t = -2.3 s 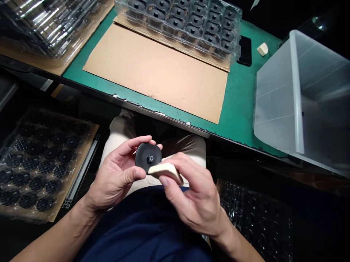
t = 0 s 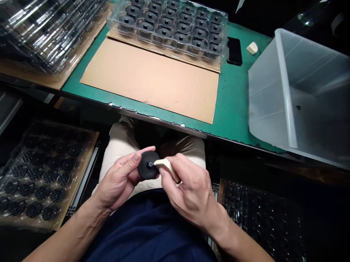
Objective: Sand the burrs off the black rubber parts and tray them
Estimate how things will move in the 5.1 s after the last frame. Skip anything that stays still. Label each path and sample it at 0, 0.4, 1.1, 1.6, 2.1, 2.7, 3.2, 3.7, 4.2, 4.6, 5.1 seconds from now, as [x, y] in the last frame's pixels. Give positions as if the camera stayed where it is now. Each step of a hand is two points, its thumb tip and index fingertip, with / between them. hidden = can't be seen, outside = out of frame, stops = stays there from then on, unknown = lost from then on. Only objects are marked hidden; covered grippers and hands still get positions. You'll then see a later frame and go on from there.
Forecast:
cream wedge sanding sponge: [166, 167] [165, 169] [155, 164] [158, 162] [149, 170] [155, 161] [154, 159] [143, 177] [146, 163] [151, 162] [196, 108]
black rubber disc: [149, 165] [147, 163] [146, 172] [144, 161] [141, 176] [143, 156] [142, 162] [142, 185] [139, 154] [140, 169] [145, 167]
left hand: [141, 152]/[152, 149] [139, 153]/[148, 147] [141, 155]/[154, 155] [137, 155]/[145, 145] [141, 158]/[154, 164] [141, 160]/[141, 141] [134, 158]/[142, 147] [142, 161]/[155, 169] [140, 171]/[133, 142] [134, 172]/[139, 150] [140, 164]/[147, 148]
right hand: [166, 169]/[166, 179] [165, 169]/[167, 179] [161, 168]/[156, 170] [158, 165]/[163, 176] [157, 171]/[150, 166] [155, 160]/[159, 170] [157, 162]/[157, 165] [151, 177]/[142, 172] [147, 166]/[154, 177] [154, 165]/[155, 169] [207, 123]/[199, 108]

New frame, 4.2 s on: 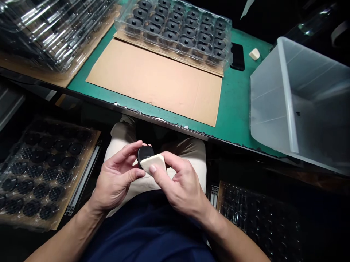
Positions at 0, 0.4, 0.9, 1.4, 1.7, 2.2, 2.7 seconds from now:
cream wedge sanding sponge: [153, 163] [158, 163] [201, 111] [213, 115] stops
black rubber disc: [145, 154] [146, 169] [150, 168] [154, 160] [155, 167] [155, 173] [162, 164]
left hand: [146, 171]/[139, 142] [141, 172]/[145, 151] [146, 164]/[152, 149] [155, 160]/[156, 143] [168, 170]/[163, 152] [163, 161]/[161, 157] [168, 172]/[164, 145]
right hand: [154, 166]/[160, 177] [161, 166]/[160, 170] [211, 126]/[204, 110] [170, 160]/[164, 175] [170, 164]/[171, 186] [163, 173]/[162, 190] [172, 163]/[167, 181]

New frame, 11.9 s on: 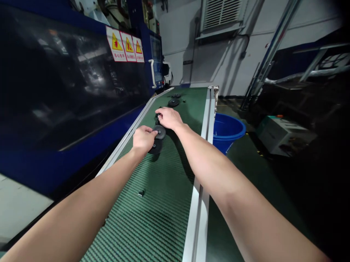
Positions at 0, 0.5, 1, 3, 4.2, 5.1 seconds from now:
black rubber disc: [159, 120] [146, 128] hidden hidden hidden hidden
black rubber disc: [161, 111] [139, 119] hidden hidden hidden hidden
right hand: [160, 115]/[156, 112] [142, 120]/[143, 114] unknown

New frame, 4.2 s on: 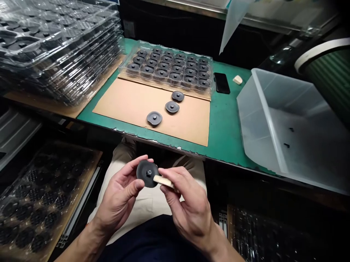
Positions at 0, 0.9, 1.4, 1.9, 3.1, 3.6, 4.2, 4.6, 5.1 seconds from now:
cream wedge sanding sponge: [164, 181] [163, 169] [159, 177] [158, 179] [149, 191] [150, 172] [154, 181] [151, 182] [150, 181]
black rubber disc: [148, 173] [137, 167] [136, 172] [135, 172] [137, 177] [138, 183] [136, 180] [134, 177] [135, 171]
left hand: [144, 176]/[145, 157] [133, 167]/[134, 154] [136, 177]/[133, 157] [136, 179]/[134, 157] [127, 168]/[138, 161] [129, 171]/[140, 165] [129, 170]/[141, 164] [129, 167]/[142, 162] [129, 167]/[137, 157]
right hand: [168, 184]/[160, 170] [163, 170]/[160, 173] [156, 178]/[153, 186] [155, 181]/[151, 187] [149, 184]/[148, 192] [151, 178]/[145, 177] [153, 182]/[148, 183] [151, 181]/[147, 184] [148, 178]/[150, 186]

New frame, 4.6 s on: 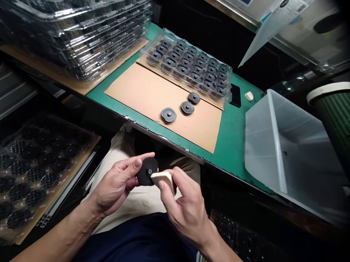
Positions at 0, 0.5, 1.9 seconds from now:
left hand: [145, 160]/[155, 157] [146, 161]/[151, 151] [146, 169]/[147, 151]
right hand: [167, 179]/[161, 181] [164, 175]/[164, 183] [159, 173]/[161, 183]

